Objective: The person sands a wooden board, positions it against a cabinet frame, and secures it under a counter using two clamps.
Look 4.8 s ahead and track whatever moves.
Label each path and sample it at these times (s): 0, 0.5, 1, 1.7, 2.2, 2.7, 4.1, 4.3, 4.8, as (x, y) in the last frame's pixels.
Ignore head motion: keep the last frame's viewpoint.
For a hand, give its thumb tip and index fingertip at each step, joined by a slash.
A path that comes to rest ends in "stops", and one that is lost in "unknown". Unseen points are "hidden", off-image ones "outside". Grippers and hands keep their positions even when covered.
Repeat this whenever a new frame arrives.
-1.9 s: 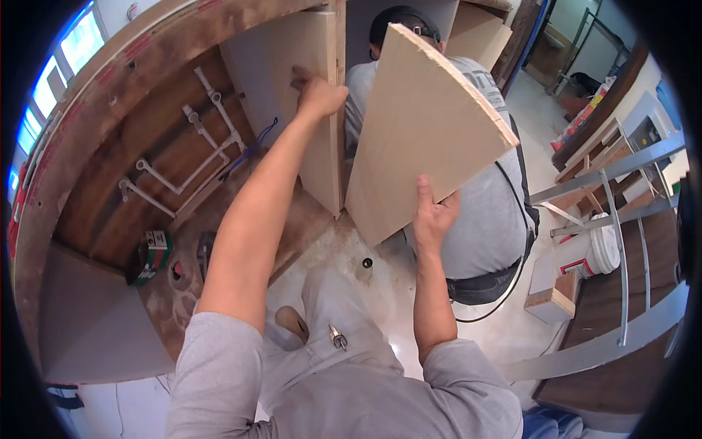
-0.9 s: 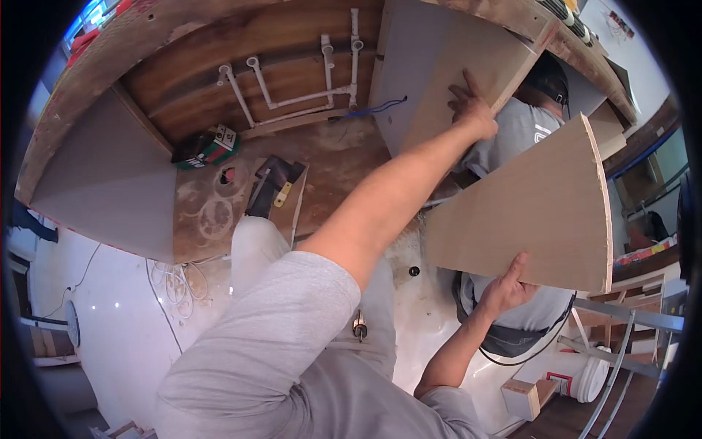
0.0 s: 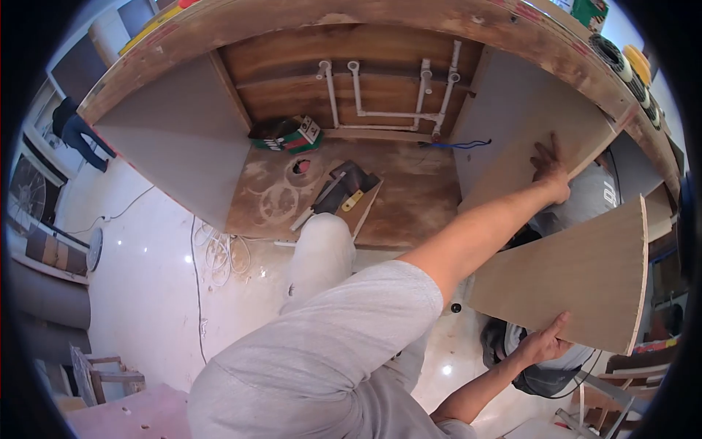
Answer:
plywood board: (570, 280) (567, 279) (566, 276) (596, 301) (594, 288) (600, 282) (587, 226) (590, 216) (597, 246)
plywood board: (537, 154) (530, 158) (532, 160) (543, 168) (549, 160) (544, 164) (539, 174) (544, 167) (537, 172)
right hand: (567, 314)/(574, 312) (569, 313)/(574, 311) (565, 309)/(571, 308) (570, 330)/(579, 329) (565, 323)/(571, 324) (574, 317)/(581, 317) (597, 236)/(603, 234) (599, 227)/(605, 226) (605, 260)/(610, 260)

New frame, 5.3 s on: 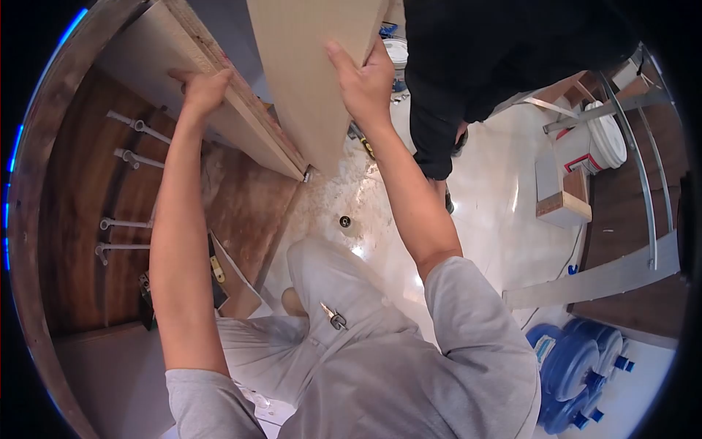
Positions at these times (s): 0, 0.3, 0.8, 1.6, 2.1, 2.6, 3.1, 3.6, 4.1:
plywood board: (313, 66) (315, 71) (320, 71) (254, 35) (219, 26) (218, 25) (226, 49) (231, 58) (234, 57)
plywood board: (225, 93) (224, 98) (224, 102) (211, 91) (202, 83) (197, 90) (216, 96) (215, 101) (220, 101)
left hand: (227, 70)/(189, 72) (227, 70)/(169, 77) (221, 71)/(193, 72) (229, 72)/(168, 78) (230, 72)/(169, 74) (225, 78)/(167, 77) (222, 71)/(210, 71) (229, 78)/(190, 73) (235, 87)/(188, 80)
right hand: (329, 45)/(342, 34) (338, 41)/(350, 29) (344, 41)/(355, 29) (264, 33)/(276, 20) (215, 38)/(223, 28) (214, 38)/(222, 37) (213, 42)/(224, 43) (216, 43)/(227, 40) (217, 43)/(234, 43)

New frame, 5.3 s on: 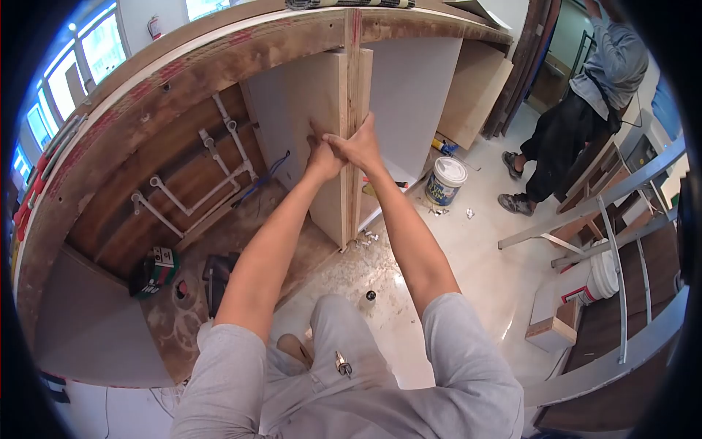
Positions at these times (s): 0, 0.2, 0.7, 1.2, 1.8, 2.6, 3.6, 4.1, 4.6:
plywood board: (363, 115) (363, 108) (352, 193) (356, 163) (354, 156) (347, 188) (361, 133) stops
plywood board: (321, 137) (321, 129) (324, 185) (323, 176) (325, 94) (301, 121) (325, 155) stops
red C-clamp: hidden hidden hidden hidden hidden hidden (496, 89) (426, 173) (389, 145)
left hand: (347, 156)/(308, 119) (327, 164)/(321, 125) (336, 122)/(372, 103) (353, 112)/(364, 102) (345, 116)/(367, 108) (338, 104)/(361, 97) (353, 112)/(366, 102) stops
right hand: (329, 134)/(359, 114) (332, 135)/(360, 116) (326, 137)/(359, 103) (308, 244)/(306, 231) (296, 206)/(299, 201) unknown

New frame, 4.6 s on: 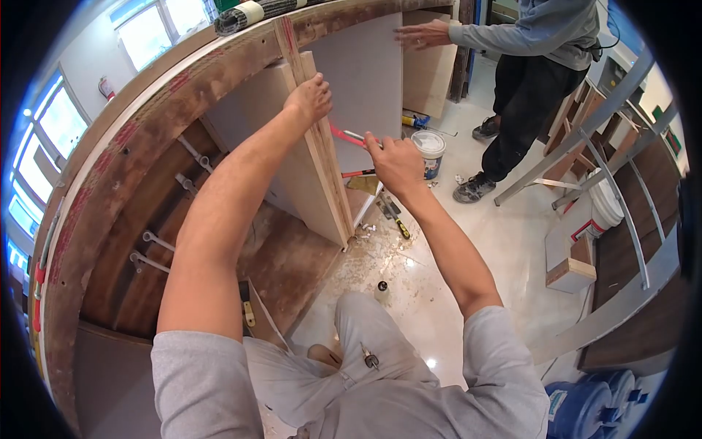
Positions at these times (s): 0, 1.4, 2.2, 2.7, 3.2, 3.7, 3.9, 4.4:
red C-clamp: (353, 138) (340, 187) (336, 173) (348, 208) (372, 190) (347, 186) (340, 185) (361, 197)
right hand: (369, 148)/(372, 136) (375, 165)/(379, 166) (366, 158)/(370, 158) (373, 201)/(376, 187) (352, 215)/(341, 226) (310, 196)/(302, 200) (304, 196)/(296, 198) (330, 219)/(322, 216)

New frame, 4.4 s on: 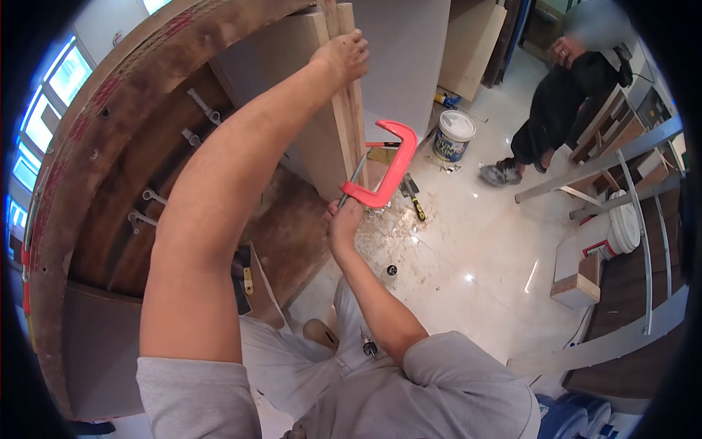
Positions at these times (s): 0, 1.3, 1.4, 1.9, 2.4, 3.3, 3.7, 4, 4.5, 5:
plywood board: (358, 104) (355, 135) (356, 104) stops
plywood board: (327, 126) (324, 158) (325, 146) (320, 140) (304, 88) (301, 77) stops
red C-clamp: (386, 176) (331, 312) (340, 304) hidden (120, 47) (123, 43) (129, 41) (127, 42) (125, 43) (122, 44)
left hand: (342, 72)/(353, 66) (336, 77)/(349, 65) (340, 74)/(352, 61) (333, 76)/(355, 65) (329, 76)/(356, 62) (315, 75)/(351, 65) (317, 78)/(356, 64) (308, 76)/(353, 64) stops
right hand: (349, 195)/(339, 191) (383, 319)/(376, 302) (399, 314)/(392, 293) unknown

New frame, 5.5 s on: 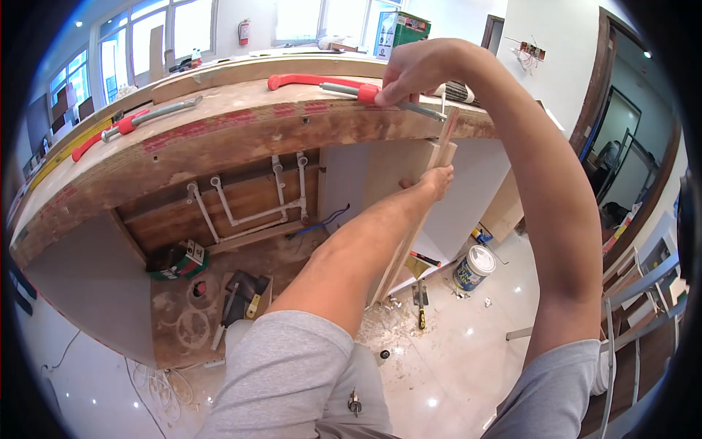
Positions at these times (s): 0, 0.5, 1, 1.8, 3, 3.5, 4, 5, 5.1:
plywood board: (423, 219) (425, 220) (434, 201) (445, 160) (423, 221) (425, 219) (412, 242) (415, 232) (415, 231)
plywood board: (397, 176) (397, 177) (396, 176) (398, 177) (390, 223) (391, 229) (386, 238) (384, 245) (384, 244)
red C-clamp: (340, 86) (340, 87) (341, 86) (340, 87) (394, 58) (497, 202) (451, 175) (416, 163) (419, 159)
left hand: (404, 181)/(436, 187) (410, 185)/(436, 188) (406, 181)/(434, 185) (406, 181)/(437, 187) (418, 188)/(436, 187) (424, 191)/(435, 187) (433, 193)/(445, 181) stops
right hand: (394, 100)/(404, 101) (394, 105)/(401, 100) (392, 107)/(406, 98) (397, 108)/(404, 101) (392, 59)/(401, 57) (513, 204)/(509, 201) (455, 173)/(476, 179) (424, 158)/(425, 155) (425, 159)/(427, 153)

